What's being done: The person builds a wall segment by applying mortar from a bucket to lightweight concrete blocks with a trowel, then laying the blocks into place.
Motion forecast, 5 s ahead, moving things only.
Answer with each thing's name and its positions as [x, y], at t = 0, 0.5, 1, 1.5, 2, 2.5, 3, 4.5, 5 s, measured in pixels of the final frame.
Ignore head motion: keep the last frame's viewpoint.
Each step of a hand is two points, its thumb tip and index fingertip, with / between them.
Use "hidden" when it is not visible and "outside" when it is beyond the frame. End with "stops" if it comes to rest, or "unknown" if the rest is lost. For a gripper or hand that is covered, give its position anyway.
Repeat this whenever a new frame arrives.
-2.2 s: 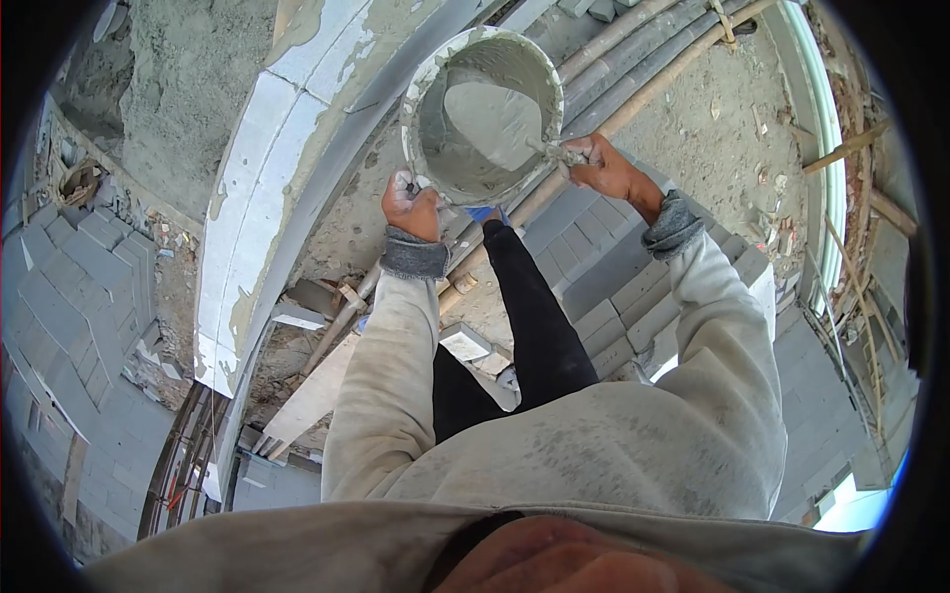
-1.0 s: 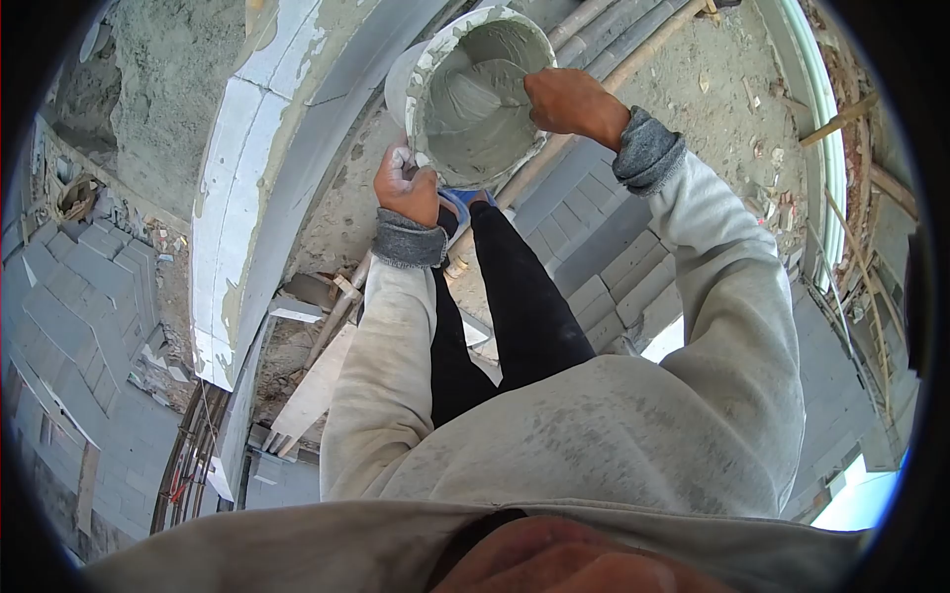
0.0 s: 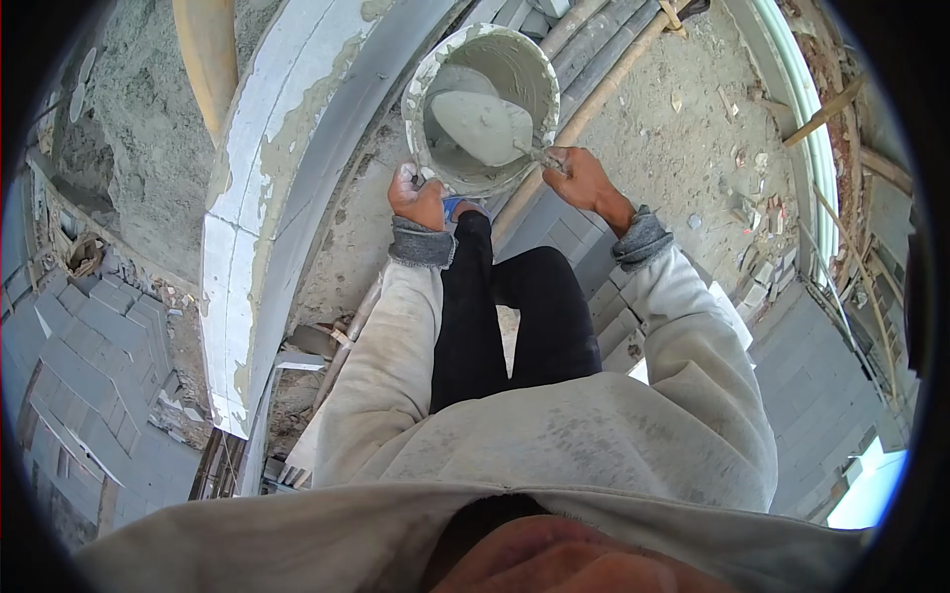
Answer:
white mortar bucket: [481, 110] [479, 82] [456, 92] [459, 93] [463, 110] [447, 116] [442, 145] [371, 317] [336, 375]
metal masonry trowel: [496, 130] [497, 79] outside outside [490, 104] outside outside [262, 214] [356, 355]
left hand: [434, 180]/[430, 165] [442, 152]/[436, 144] [449, 168]/[434, 149] [460, 174]/[435, 151] [481, 192]/[445, 172] [463, 212]/[447, 200] [461, 233]/[450, 229] [432, 370]/[419, 371] [391, 411]/[371, 405]
right hand: [547, 173]/[539, 156] [566, 111]/[560, 104] outside outside [540, 98]/[543, 83] outside outside [325, 207]/[325, 168] [377, 344]/[373, 316]

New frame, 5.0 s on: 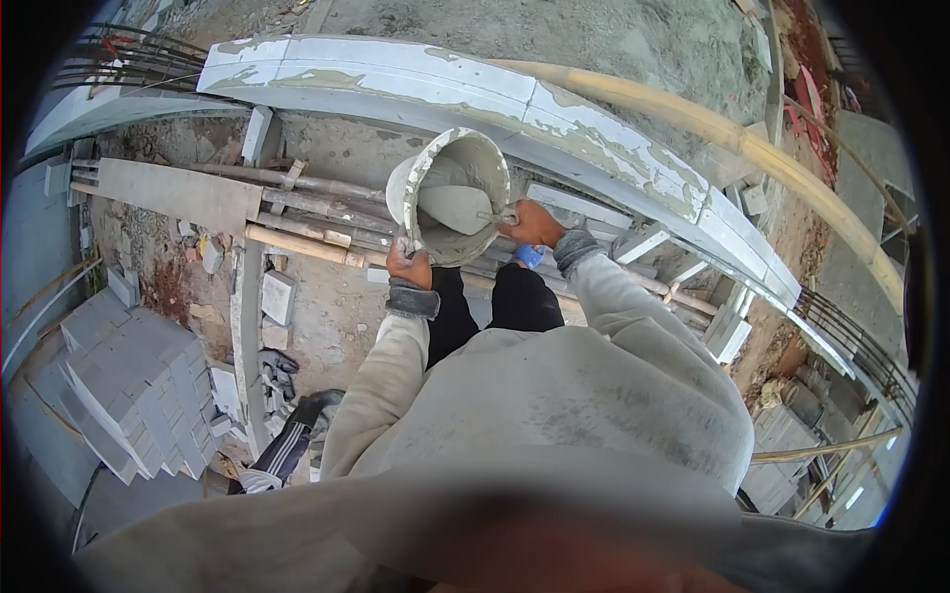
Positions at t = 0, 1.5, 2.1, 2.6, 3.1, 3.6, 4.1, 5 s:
white mortar bucket: [450, 197] [432, 200] [400, 228] [364, 254] [476, 230] [384, 210] [265, 241] [234, 216]
metal masonry trowel: [468, 211] [455, 197] [578, 131] [510, 144] [496, 221] [417, 211] [341, 62] [217, 92]
left hand: [422, 252]/[415, 232] [408, 262]/[393, 235] [381, 292]/[372, 287] [359, 325]/[350, 322] [452, 276]/[432, 254] [365, 277]/[358, 274] [262, 296]/[257, 295] [229, 265]/[224, 261]
right hand: [504, 229]/[513, 221] [477, 214]/[489, 212] [582, 170]/[594, 167] [525, 186]/[538, 180] [527, 224]/[536, 208] [475, 235]/[475, 219] [356, 96]/[376, 82] [231, 130]/[243, 113]

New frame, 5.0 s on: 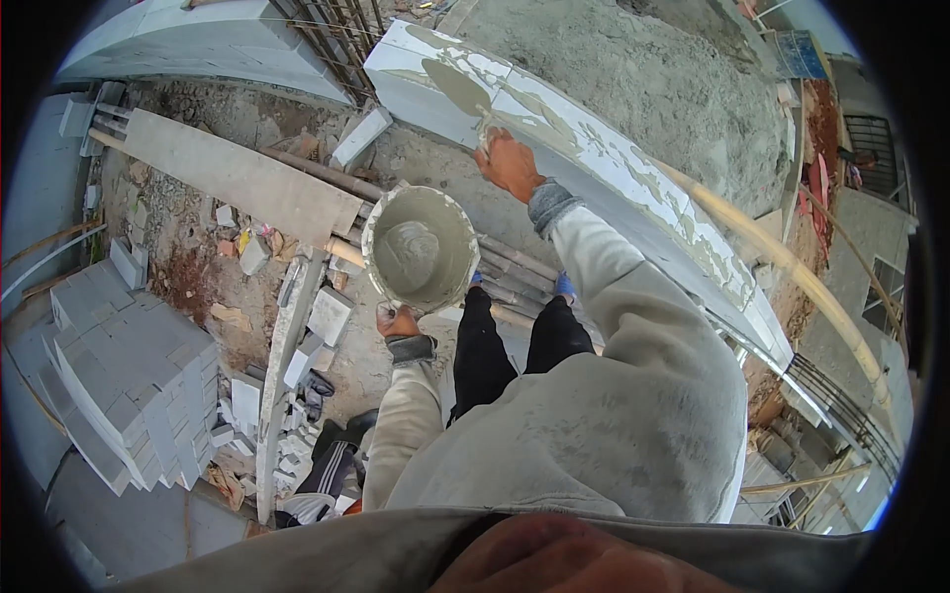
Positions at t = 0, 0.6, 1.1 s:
white mortar bucket: [420, 249] [431, 207] [400, 252]
metal masonry trowel: [465, 96] [476, 187] [411, 53]
left hand: [403, 304]/[398, 299] [406, 262]/[401, 254] [392, 298]/[387, 296]
right hand: [480, 157]/[492, 141] [521, 219]/[519, 217] [429, 78]/[437, 71]

